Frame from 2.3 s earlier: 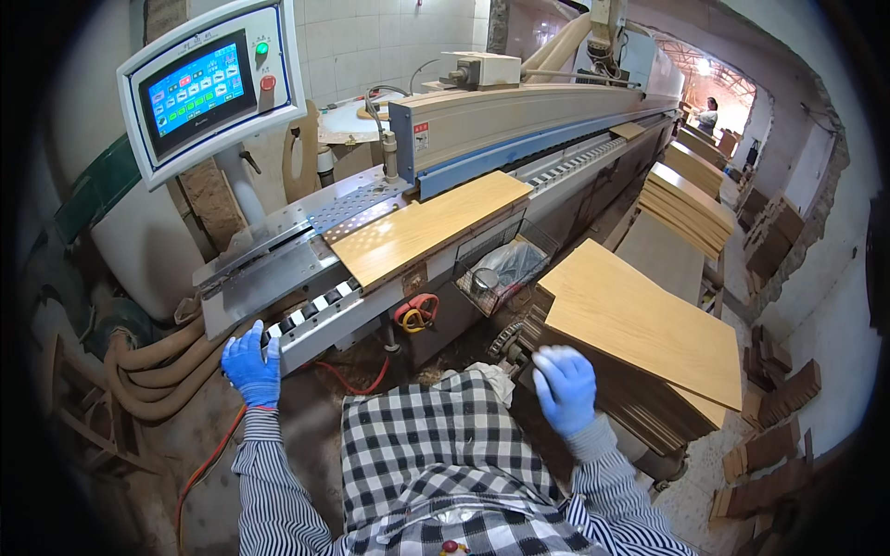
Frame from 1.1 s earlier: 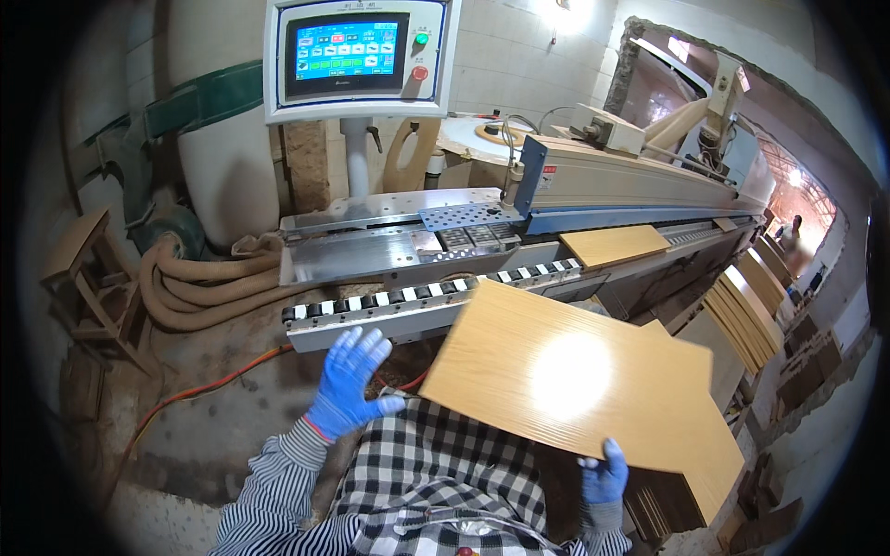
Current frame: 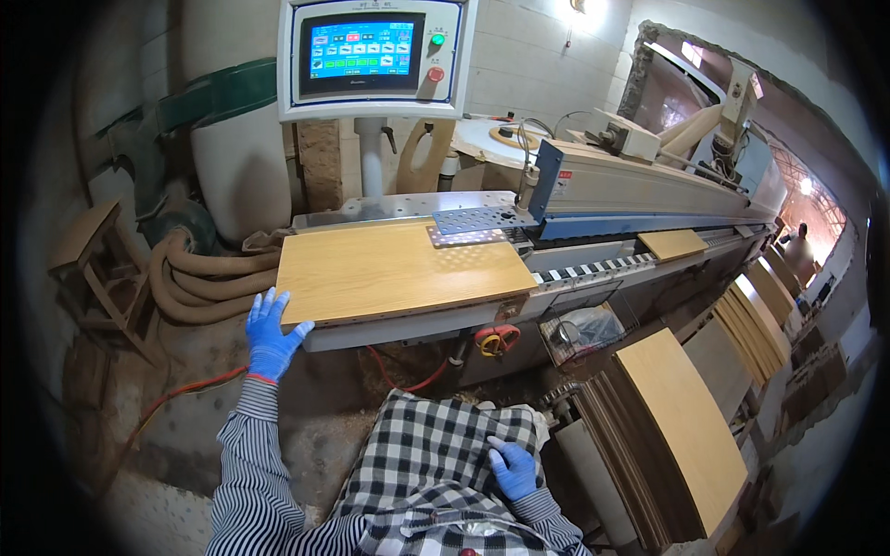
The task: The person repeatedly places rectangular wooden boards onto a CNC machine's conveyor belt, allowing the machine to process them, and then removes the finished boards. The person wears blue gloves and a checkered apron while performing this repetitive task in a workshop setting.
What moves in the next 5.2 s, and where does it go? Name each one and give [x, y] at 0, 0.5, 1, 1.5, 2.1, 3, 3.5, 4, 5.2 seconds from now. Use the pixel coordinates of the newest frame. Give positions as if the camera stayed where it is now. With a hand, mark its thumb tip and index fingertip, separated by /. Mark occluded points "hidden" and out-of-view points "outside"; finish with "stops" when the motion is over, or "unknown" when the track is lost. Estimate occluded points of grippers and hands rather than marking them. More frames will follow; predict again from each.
light wood-grain board: [403, 271] [412, 275] [419, 276] [444, 273] [639, 261] stops
light wood-grain board: [684, 420] [684, 420] [684, 420] [684, 420] [690, 423] [679, 415] [632, 421] [525, 365] [410, 273]
left hand: [308, 326]/[284, 296] [289, 327]/[277, 304] [290, 327]/[278, 302] [313, 323]/[295, 296] [360, 314]/[349, 285] [357, 310]/[348, 289] [360, 315]/[352, 291] [405, 420]/[387, 359] [299, 328]/[279, 302]
right hand: [491, 452]/[491, 440] [489, 453]/[488, 441] [489, 453]/[487, 441] [493, 450]/[491, 439] [615, 367]/[618, 344] [662, 433]/[643, 438] [675, 475]/[668, 476] [576, 423]/[566, 419] [492, 455]/[491, 442]

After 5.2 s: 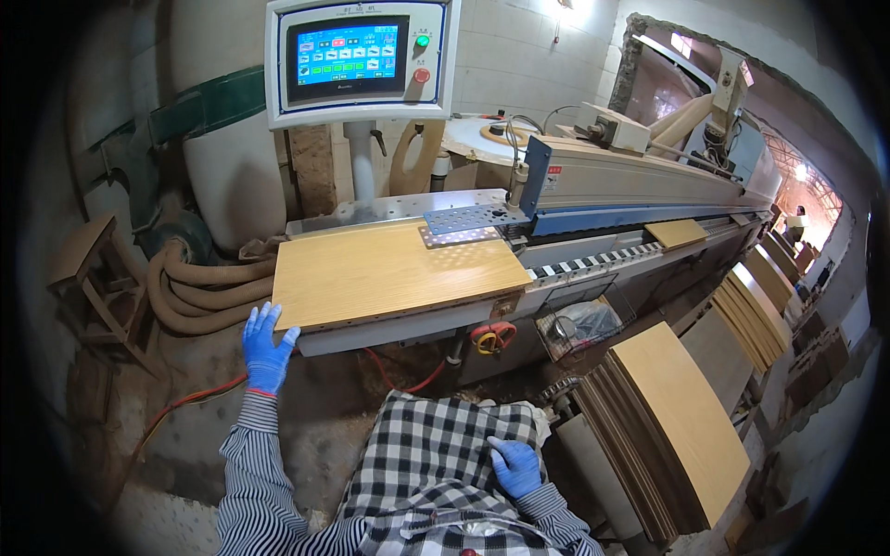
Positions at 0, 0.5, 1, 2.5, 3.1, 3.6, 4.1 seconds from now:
light wood-grain board: [399, 274] [409, 276] [416, 275] [699, 231] stops
light wood-grain board: [684, 414] [684, 414] [684, 414] [684, 414] [640, 429] [594, 401] [427, 323]
left hand: [297, 333]/[277, 308] [286, 332]/[274, 310] [287, 331]/[276, 310] [353, 312]/[344, 289] [355, 316]/[344, 293] [383, 365]/[360, 317] [328, 387]/[304, 353]
right hand: [492, 453]/[491, 440] [492, 454]/[490, 441] [491, 455]/[488, 440] [619, 442]/[616, 440] [664, 482]/[651, 474] [629, 464]/[626, 457] [480, 355]/[470, 355]

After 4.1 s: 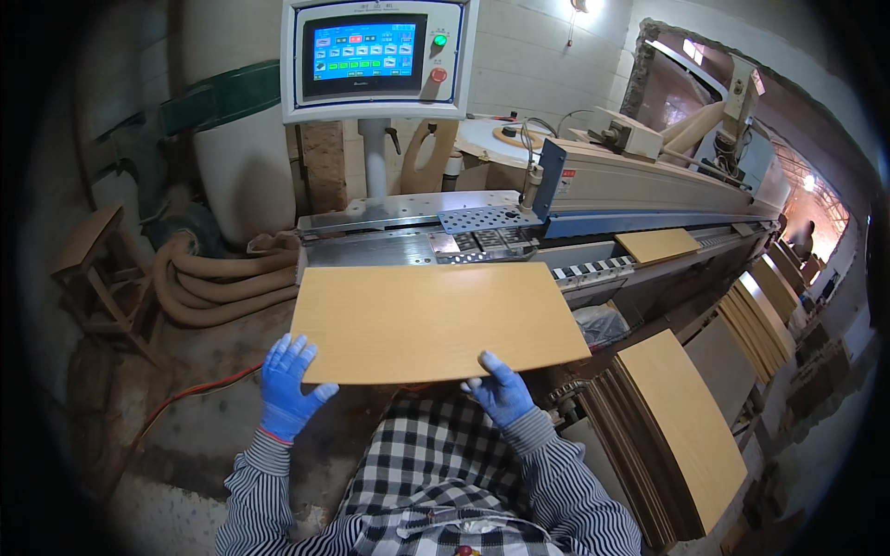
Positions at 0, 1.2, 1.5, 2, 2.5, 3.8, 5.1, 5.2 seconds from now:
light wood-grain board: [438, 322] [418, 272] [419, 273] [426, 271] [486, 273] [667, 242] stops
light wood-grain board: [684, 420] [684, 420] [684, 420] [684, 420] [684, 420] [679, 423] [428, 310] [406, 291]
left hand: [334, 385]/[310, 350] [297, 329]/[282, 305] [295, 328]/[282, 305] [301, 327]/[287, 304] [361, 317]/[349, 290] [361, 314]/[355, 291] [335, 378]/[311, 344] [322, 354]/[298, 325]
right hand: [487, 356]/[477, 355] [498, 459]/[496, 443] [499, 458]/[497, 444] [497, 459]/[495, 443] [537, 434]/[535, 422] [671, 467]/[660, 465] [492, 345]/[480, 344] [491, 332]/[474, 326]

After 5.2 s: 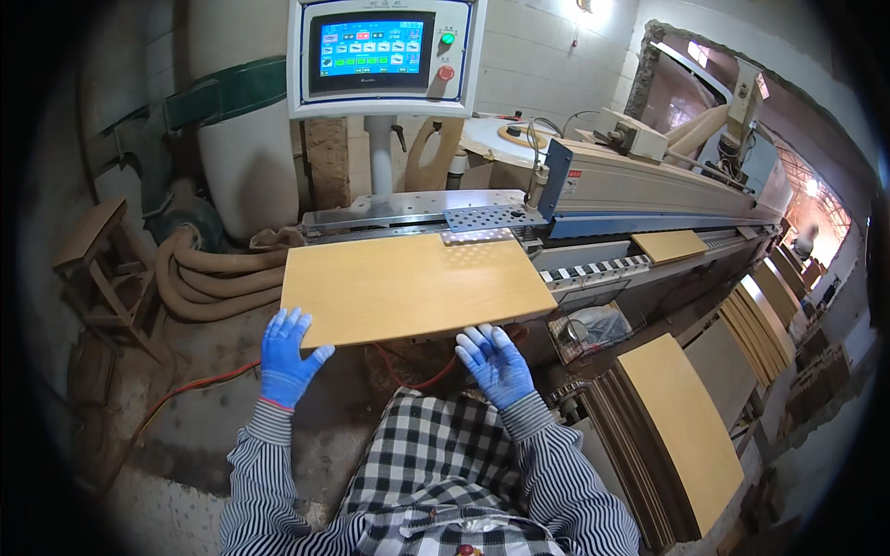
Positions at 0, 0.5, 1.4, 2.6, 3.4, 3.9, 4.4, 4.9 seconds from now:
light wood-grain board: [414, 288] [417, 269] [437, 271] [732, 238] stops
light wood-grain board: [683, 424] [683, 424] [683, 424] [690, 423] [676, 430] [649, 439] [532, 358] [419, 291]
left hand: [328, 350]/[305, 320] [326, 321]/[303, 294] [295, 324]/[283, 299] [371, 310]/[362, 279] [370, 311]/[362, 285] [368, 314]/[361, 288] [418, 421]/[404, 365] [314, 353]/[292, 324]
right hand: [498, 331]/[481, 324] [494, 455]/[494, 443] [494, 453]/[493, 441] [621, 374]/[622, 356] [678, 466]/[662, 466] [662, 497]/[656, 491] [578, 423]/[567, 417] [486, 329]/[469, 326]

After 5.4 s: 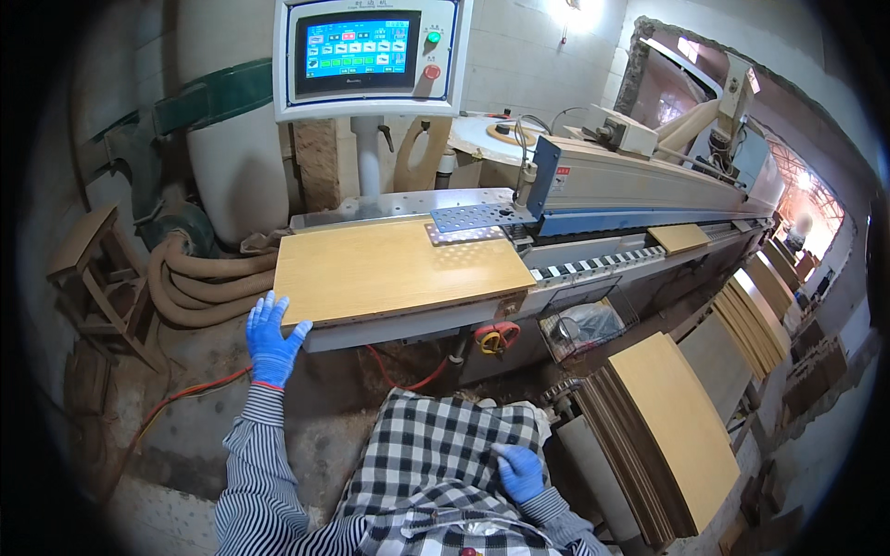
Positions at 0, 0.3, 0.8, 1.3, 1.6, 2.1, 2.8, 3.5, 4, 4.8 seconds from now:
light wood-grain board: [402, 271] [412, 275] [417, 276] [444, 273] [469, 271] [692, 237] stops
light wood-grain board: [676, 424] [676, 424] [676, 424] [676, 424] [676, 424] [677, 425] [673, 429] [640, 437] [489, 348] [405, 269]
left hand: [307, 327]/[283, 301] [297, 328]/[278, 303] [287, 329]/[274, 306] [305, 324]/[288, 300] [354, 317]/[333, 288] [364, 314]/[351, 289] [363, 312]/[352, 289] [362, 318]/[353, 289] [391, 414]/[372, 364] [319, 324]/[297, 298]
right hand: [497, 458]/[494, 446] [493, 457]/[489, 444] [493, 458]/[489, 444] [494, 456]/[490, 444] [541, 428]/[541, 416] [607, 375]/[606, 357] [668, 461]/[653, 461] [654, 489]/[650, 485] [534, 394]/[525, 393] [503, 439]/[504, 421]

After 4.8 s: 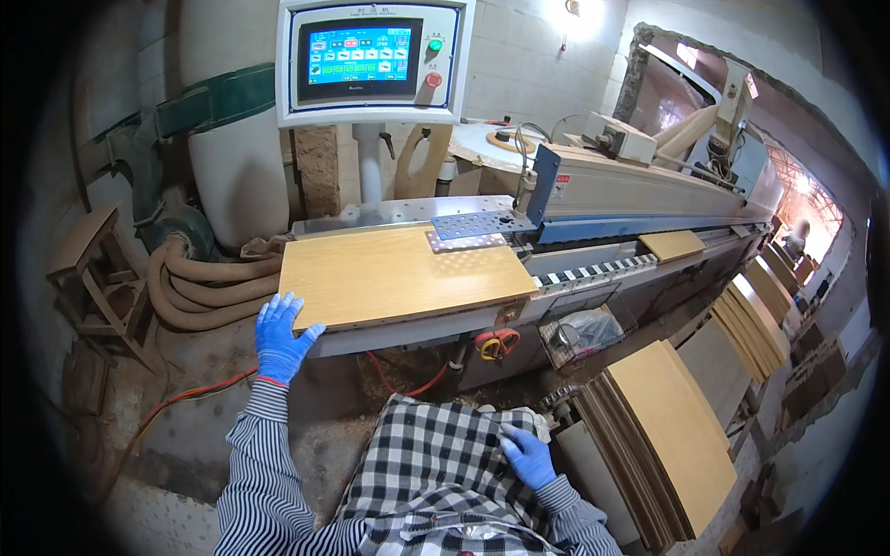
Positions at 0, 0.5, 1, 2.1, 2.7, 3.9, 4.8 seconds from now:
light wood-grain board: [406, 275] [415, 279] [421, 281] [496, 278] [660, 256] stops
light wood-grain board: [673, 430] [673, 430] [673, 430] [673, 430] [678, 427] [644, 447] [405, 307]
left hand: [319, 329]/[297, 303] [294, 334]/[280, 310] [289, 333]/[279, 310] [373, 322]/[363, 295] [370, 318]/[364, 298] [372, 320]/[364, 297] [326, 365]/[301, 334]
right hand: [502, 444]/[503, 427] [493, 461]/[491, 444] [493, 461]/[490, 444] [532, 430]/[533, 414] [601, 404]/[602, 383] [650, 498]/[645, 494] [471, 343]/[452, 339]

